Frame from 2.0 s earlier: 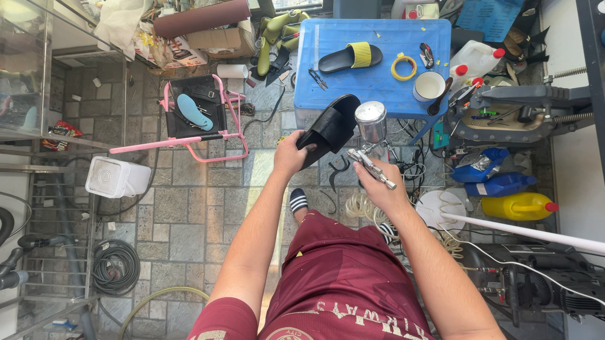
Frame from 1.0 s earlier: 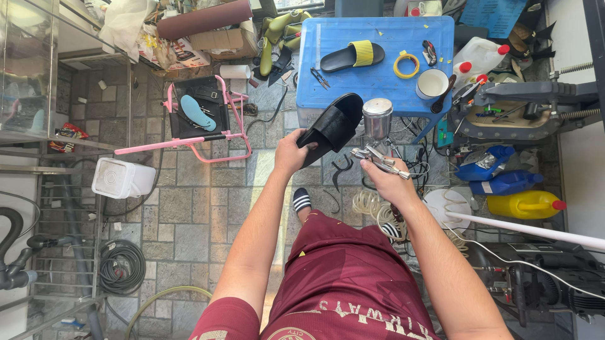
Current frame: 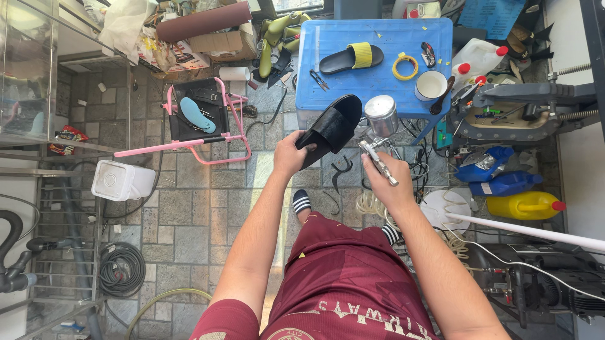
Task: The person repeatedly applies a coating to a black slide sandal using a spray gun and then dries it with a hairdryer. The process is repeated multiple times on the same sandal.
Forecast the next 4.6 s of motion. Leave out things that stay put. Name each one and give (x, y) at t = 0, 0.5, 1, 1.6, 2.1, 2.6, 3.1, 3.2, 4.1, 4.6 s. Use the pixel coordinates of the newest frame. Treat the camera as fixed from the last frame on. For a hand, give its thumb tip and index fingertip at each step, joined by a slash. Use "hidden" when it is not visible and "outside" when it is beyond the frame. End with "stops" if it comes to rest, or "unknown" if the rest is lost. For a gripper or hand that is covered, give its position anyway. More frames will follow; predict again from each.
right hand: (365, 156)/(370, 165) (359, 163)/(364, 172) (357, 165)/(361, 177) (364, 159)/(368, 171) (370, 155)/(373, 166) (368, 155)/(373, 165) (366, 159)/(370, 170) (364, 161)/(368, 171) (358, 167)/(359, 172) (363, 164)/(366, 174)

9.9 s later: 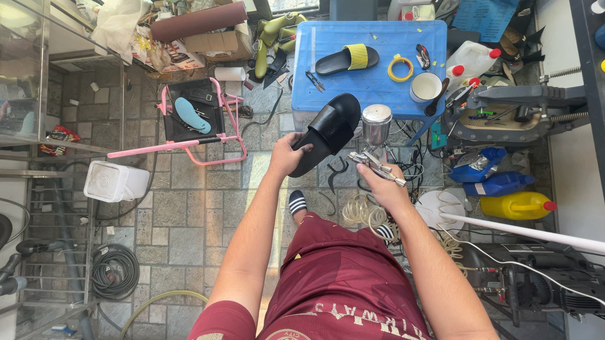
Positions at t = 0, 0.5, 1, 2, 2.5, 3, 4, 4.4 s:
metal spray gun with cup: (375, 150) (386, 146) (384, 147) (370, 153) (373, 152) (378, 150) (389, 144) (387, 144)
right hand: (361, 167)/(363, 174) (369, 161)/(374, 171) (368, 160)/(372, 169) (357, 170)/(359, 174) (360, 169)/(362, 179) (363, 165)/(368, 176) (372, 158)/(375, 168) (371, 159)/(376, 170)

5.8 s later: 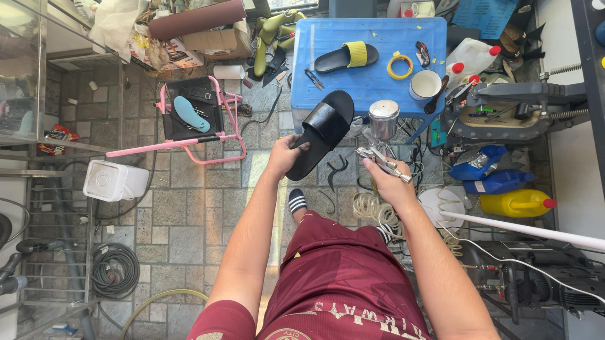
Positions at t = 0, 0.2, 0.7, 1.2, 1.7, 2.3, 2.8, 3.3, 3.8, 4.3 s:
metal spray gun with cup: (382, 146) (387, 144) (383, 142) (380, 145) (375, 149) (381, 145) (386, 141) (384, 143) (376, 147) (370, 150)
right hand: (367, 162)/(373, 175) (370, 159)/(374, 167) (368, 156)/(372, 166) (364, 160)/(368, 169) (359, 166)/(361, 179) (365, 161)/(368, 174) (369, 156)/(374, 165) (368, 158)/(373, 168) (361, 164)/(367, 172) (357, 168)/(359, 173)

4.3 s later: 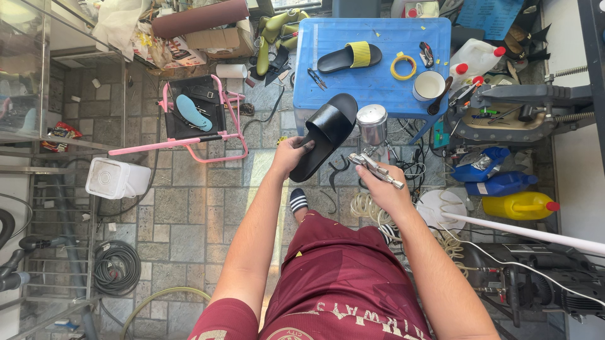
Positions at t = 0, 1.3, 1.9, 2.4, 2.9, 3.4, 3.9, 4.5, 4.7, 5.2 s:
metal spray gun with cup: (373, 150) (394, 143) (384, 147) (376, 153) (378, 151) (382, 148) (391, 145) (383, 148) (383, 150) (396, 146)
left hand: (313, 144)/(312, 142) (312, 141)/(313, 142) (315, 144)/(317, 151) (315, 143)/(317, 151) (314, 146)/(315, 155) (314, 148)/(315, 157) (315, 147)/(317, 154) (317, 142)/(318, 147) stops
right hand: (360, 168)/(362, 173) (377, 157)/(383, 167) (370, 162)/(373, 171) (361, 168)/(367, 178) (361, 168)/(364, 183) (367, 163)/(374, 179) (375, 159)/(380, 169) (367, 165)/(372, 177) (367, 166)/(368, 181) (376, 162)/(379, 166)

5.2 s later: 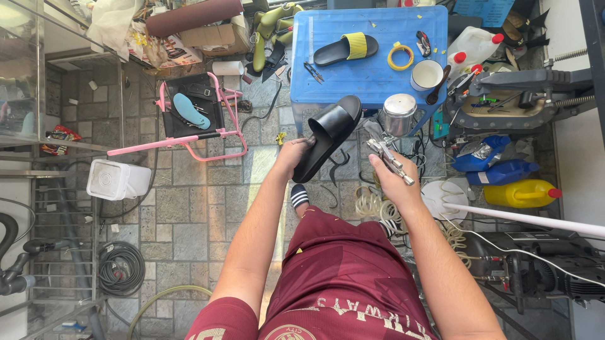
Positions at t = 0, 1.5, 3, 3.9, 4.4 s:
metal spray gun with cup: (392, 141) (373, 148) (375, 143) (383, 140) (373, 146)
left hand: (313, 139)/(317, 143) (312, 145)/(314, 153) (314, 145)/(315, 153) stops
right hand: (373, 158)/(376, 161) (359, 167)/(364, 179) (360, 161)/(365, 168) (370, 155)/(374, 161) (361, 165)/(364, 168)

